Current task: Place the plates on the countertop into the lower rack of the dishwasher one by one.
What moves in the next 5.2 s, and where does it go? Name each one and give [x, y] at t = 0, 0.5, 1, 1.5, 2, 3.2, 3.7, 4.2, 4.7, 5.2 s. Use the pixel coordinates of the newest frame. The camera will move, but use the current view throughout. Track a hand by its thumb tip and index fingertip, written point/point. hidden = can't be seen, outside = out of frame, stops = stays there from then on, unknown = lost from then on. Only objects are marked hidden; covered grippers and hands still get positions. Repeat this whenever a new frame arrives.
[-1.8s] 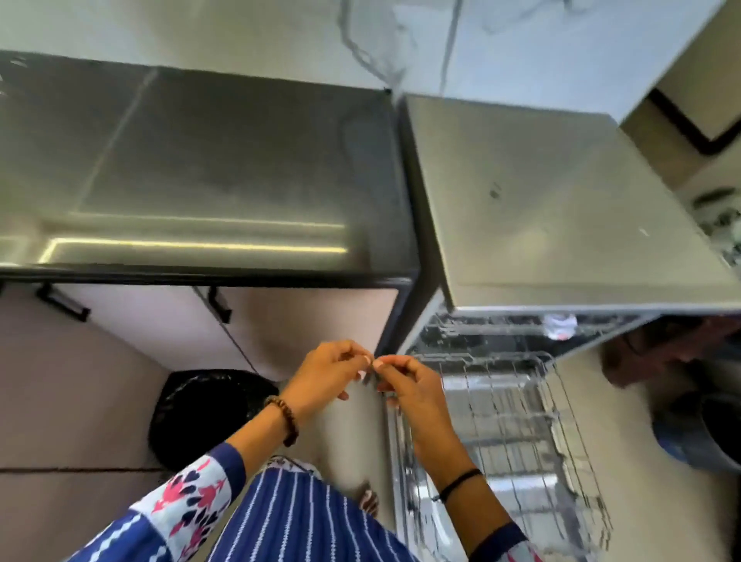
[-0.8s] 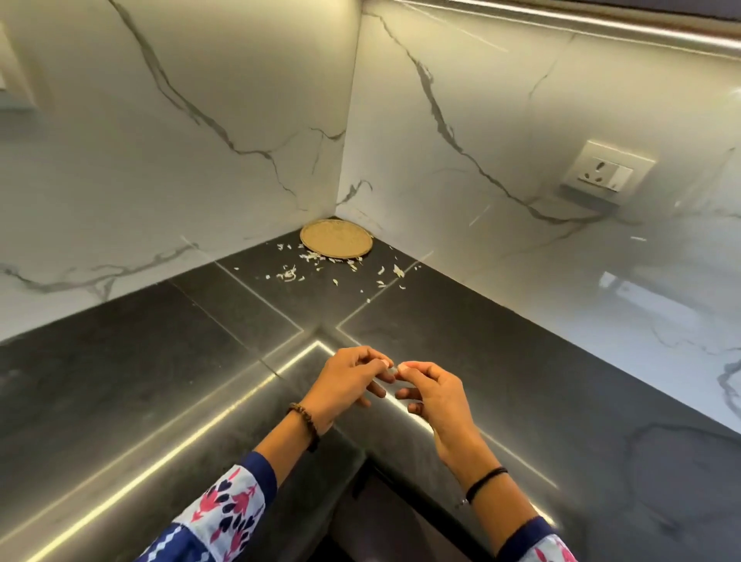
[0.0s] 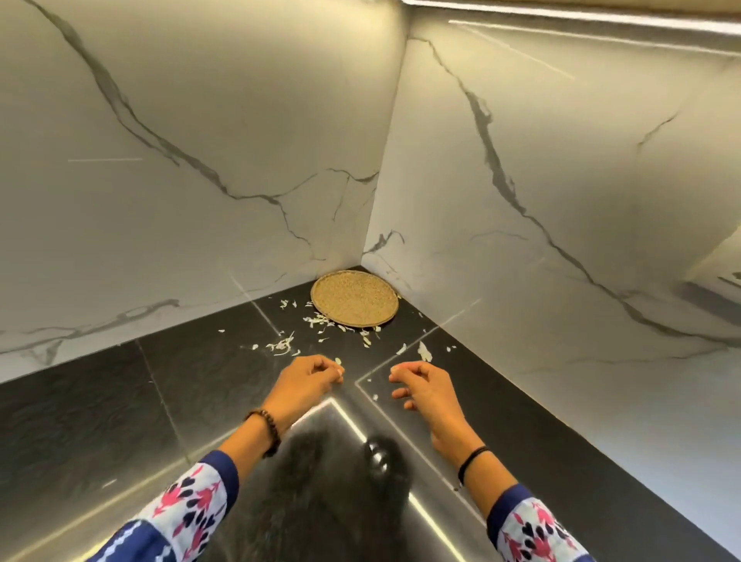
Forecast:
speckled tan plate: [354, 298] [354, 297] [358, 296] [402, 347] outside hidden hidden hidden hidden hidden
left hand: [340, 372]/[345, 374] [331, 305]/[320, 299] [318, 301]/[320, 293] [324, 329]/[342, 341] [385, 559]/[402, 557] unknown
right hand: [395, 371]/[392, 373] [389, 313]/[391, 319] [387, 324]/[391, 315] [477, 388]/[455, 397] outside unknown

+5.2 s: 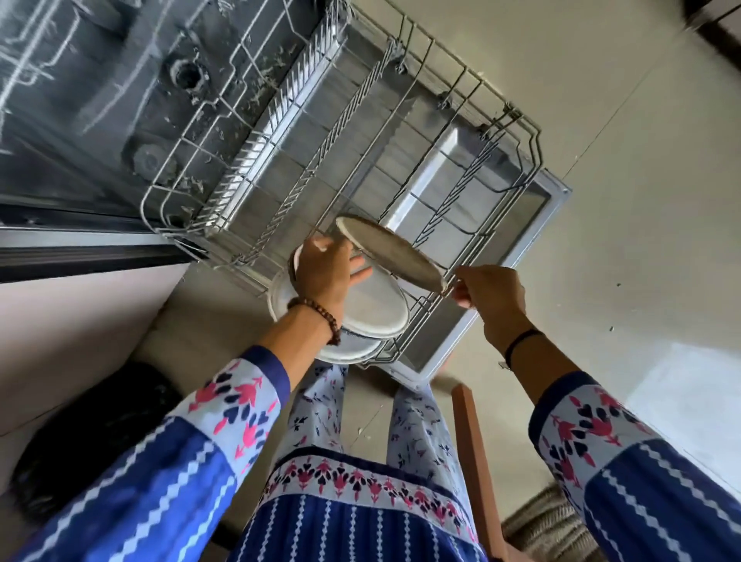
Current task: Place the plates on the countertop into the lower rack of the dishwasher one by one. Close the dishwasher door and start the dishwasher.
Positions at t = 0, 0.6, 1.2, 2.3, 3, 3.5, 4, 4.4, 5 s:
wire lower dishwasher rack: [347, 174] [349, 179] [312, 163] [201, 62] [168, 43] [182, 80] stops
steel dishwasher door: [394, 203] [394, 203] [394, 203] [394, 203] [394, 203] [394, 203] [398, 220] [405, 225] [422, 223]
left hand: [346, 245]/[349, 241] [455, 292]/[464, 301] [425, 268]/[438, 263] [251, 139]/[263, 129] [203, 100]/[194, 89] [374, 239]/[369, 227] [467, 321]/[471, 283] [476, 326]/[484, 288] [495, 335]/[502, 298]
right hand: [458, 270]/[459, 279] [477, 248]/[481, 247] [455, 228]/[455, 226] [280, 108]/[268, 103] [212, 89]/[198, 63] [394, 234]/[387, 222] [496, 291]/[497, 301] [490, 268]/[476, 295] [509, 274]/[500, 290]

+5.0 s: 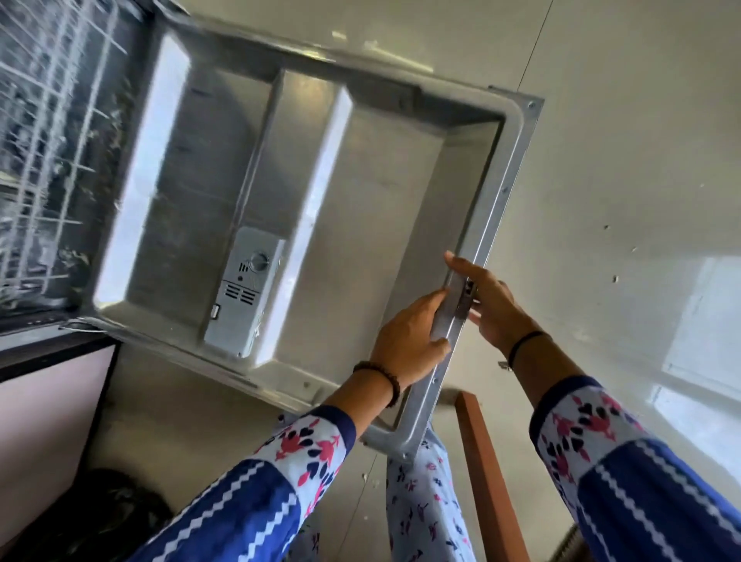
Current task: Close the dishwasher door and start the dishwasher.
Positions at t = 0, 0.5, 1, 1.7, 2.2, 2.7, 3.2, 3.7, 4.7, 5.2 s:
steel dishwasher door: [307, 226] [175, 248] hidden hidden hidden hidden hidden hidden hidden hidden
left hand: [448, 336]/[445, 286] [411, 396]/[362, 273] unknown
right hand: [441, 256]/[444, 278] [506, 159]/[437, 216] unknown

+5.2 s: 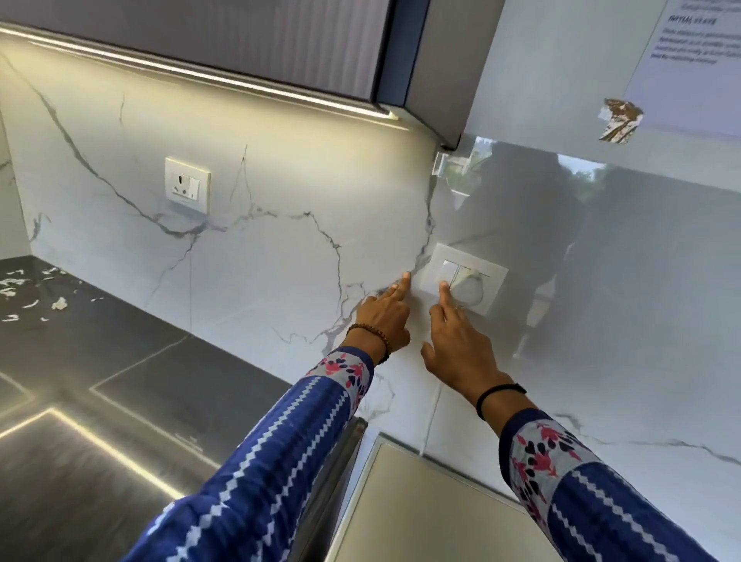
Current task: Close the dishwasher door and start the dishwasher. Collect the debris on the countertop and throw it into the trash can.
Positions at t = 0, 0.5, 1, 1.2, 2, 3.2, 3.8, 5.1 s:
left hand: [405, 326]/[402, 311] [388, 412]/[386, 400] outside outside outside outside outside outside
right hand: [429, 338]/[432, 312] [412, 414]/[418, 389] outside outside unknown

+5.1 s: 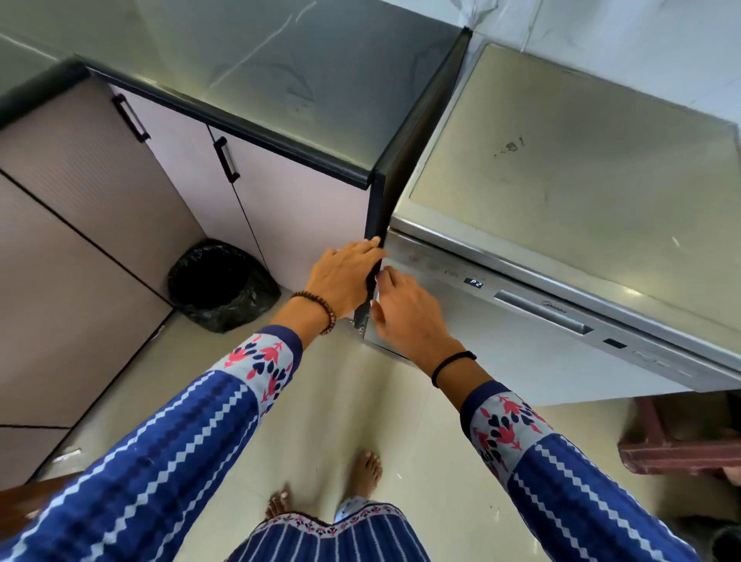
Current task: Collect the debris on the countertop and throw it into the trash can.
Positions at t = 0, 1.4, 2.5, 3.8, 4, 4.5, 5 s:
left hand: [362, 269]/[387, 242] [81, 36]/[94, 29] outside outside outside outside outside
right hand: [375, 298]/[380, 272] [103, 29]/[110, 20] outside outside outside outside outside

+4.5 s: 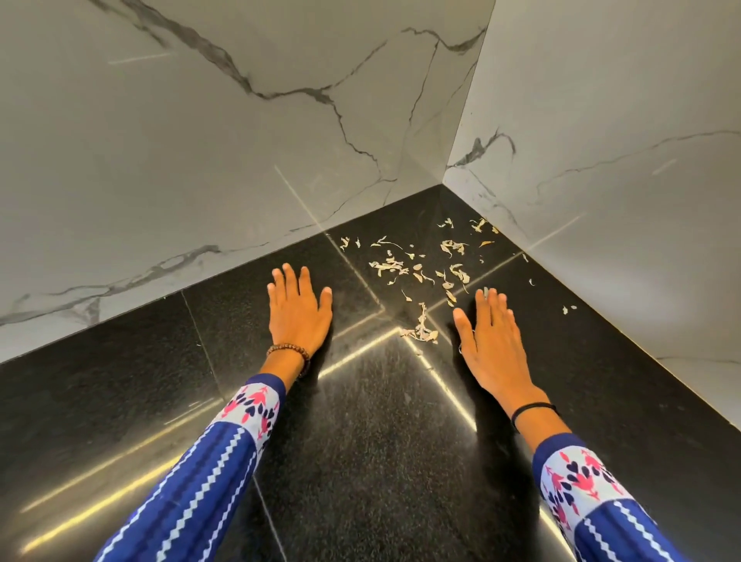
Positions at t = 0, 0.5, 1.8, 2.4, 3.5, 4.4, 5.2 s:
scattered pale peel scraps: [423, 272] [432, 279] [436, 290] [433, 290] [429, 290] [427, 290] [420, 370]
left hand: [324, 288]/[299, 266] [367, 283]/[347, 256] [398, 244]/[374, 218] [399, 245]/[381, 220] [377, 239]/[351, 223] [394, 246]/[372, 224] [424, 367]/[417, 328]
right hand: [460, 314]/[483, 291] [483, 314]/[506, 291] [452, 233]/[466, 214] [442, 229]/[459, 213] [448, 245]/[451, 234] [442, 255]/[446, 231] [418, 385]/[422, 333]

